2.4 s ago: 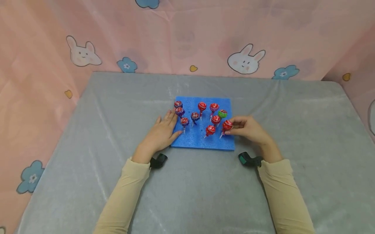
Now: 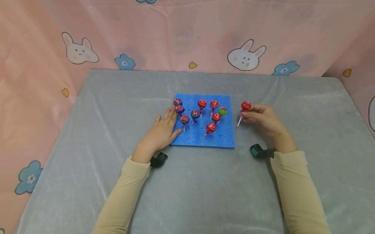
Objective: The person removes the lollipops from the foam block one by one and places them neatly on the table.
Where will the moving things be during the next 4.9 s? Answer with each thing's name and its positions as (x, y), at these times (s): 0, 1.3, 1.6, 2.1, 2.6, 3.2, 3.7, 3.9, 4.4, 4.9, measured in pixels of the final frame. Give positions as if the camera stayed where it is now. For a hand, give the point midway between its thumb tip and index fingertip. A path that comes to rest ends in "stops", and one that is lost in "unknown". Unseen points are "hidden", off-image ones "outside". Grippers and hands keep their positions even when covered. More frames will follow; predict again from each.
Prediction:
right hand: (246, 113) (246, 113) (247, 113) (249, 114) (251, 113) (248, 110) (234, 111) (230, 112) (227, 114) (227, 114)

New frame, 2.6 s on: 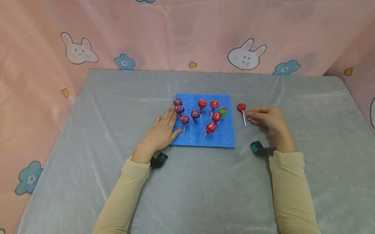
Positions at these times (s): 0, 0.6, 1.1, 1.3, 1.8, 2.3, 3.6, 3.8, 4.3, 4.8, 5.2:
green lollipop: (223, 111) (223, 111) (223, 111) (223, 111) (223, 111) (223, 111) (225, 109) (227, 108) (230, 106) (240, 102) (251, 101)
right hand: (252, 112) (248, 110) (234, 111) (231, 112) (227, 113) (227, 114) (230, 112) (233, 110) (236, 108) (246, 105) (256, 102)

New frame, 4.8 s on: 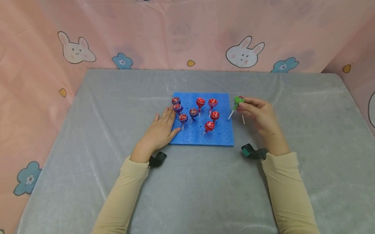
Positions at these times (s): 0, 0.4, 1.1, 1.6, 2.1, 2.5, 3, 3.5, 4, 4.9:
green lollipop: (238, 101) (249, 99) (255, 102) (251, 105) stops
right hand: (245, 103) (255, 100) (259, 103) (255, 105) (255, 104) (254, 104) (253, 105) (252, 105) (256, 107) (258, 103)

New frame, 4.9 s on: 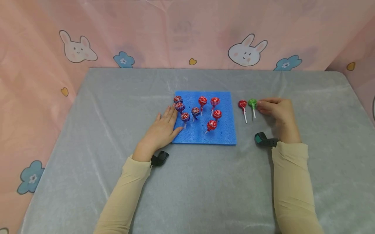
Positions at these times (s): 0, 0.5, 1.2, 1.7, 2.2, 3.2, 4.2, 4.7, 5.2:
right hand: (260, 102) (258, 102) (257, 104) (260, 104) (258, 100) (234, 108) (222, 115) stops

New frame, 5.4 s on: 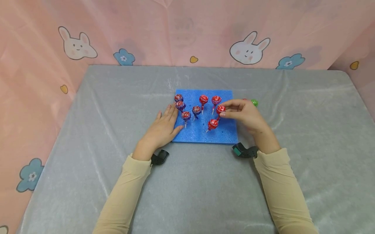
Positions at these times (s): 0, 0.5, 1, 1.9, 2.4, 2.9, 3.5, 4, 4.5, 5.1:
red lollipop: (221, 110) (224, 108) (229, 104) (251, 98) (260, 96) (266, 98) (264, 104) (263, 105) stops
right hand: (224, 112) (228, 109) (233, 106) (256, 97) (264, 96) (268, 97) (268, 102) stops

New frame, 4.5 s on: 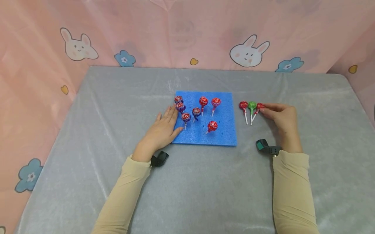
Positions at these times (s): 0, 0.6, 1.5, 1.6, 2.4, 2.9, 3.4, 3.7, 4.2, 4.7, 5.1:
red lollipop: (213, 126) (213, 126) (213, 126) (213, 126) (212, 127) (213, 129) (222, 117) (237, 106) (268, 102) (272, 111) (270, 112)
right hand: (266, 107) (266, 106) (258, 103) (252, 105) (214, 131) (213, 132) (223, 122) (235, 113) (264, 109) (272, 116) (272, 116)

